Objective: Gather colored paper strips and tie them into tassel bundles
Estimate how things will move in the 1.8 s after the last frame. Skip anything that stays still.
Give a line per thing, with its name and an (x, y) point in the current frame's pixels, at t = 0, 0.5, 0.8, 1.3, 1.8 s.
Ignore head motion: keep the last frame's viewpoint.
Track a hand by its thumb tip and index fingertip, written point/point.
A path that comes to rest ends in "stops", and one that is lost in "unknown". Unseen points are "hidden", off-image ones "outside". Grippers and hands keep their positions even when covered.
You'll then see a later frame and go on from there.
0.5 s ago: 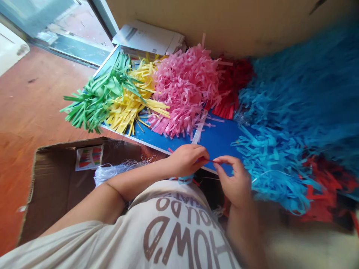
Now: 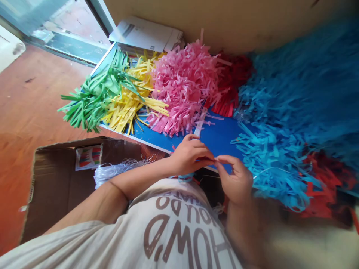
red and blue paper strip bundle: (186, 176) (188, 177) (197, 168) (206, 167) (202, 169)
thin white string: (216, 161) (218, 160) (227, 175) (242, 179) (233, 178)
left hand: (214, 164)/(212, 160) (215, 162)/(213, 161) (214, 163)/(212, 163) (226, 174)/(225, 175) (221, 160)/(216, 159)
right hand: (217, 162)/(217, 159) (217, 163)/(218, 161) (270, 161)/(272, 159) (320, 147)/(319, 152) (327, 159)/(306, 161)

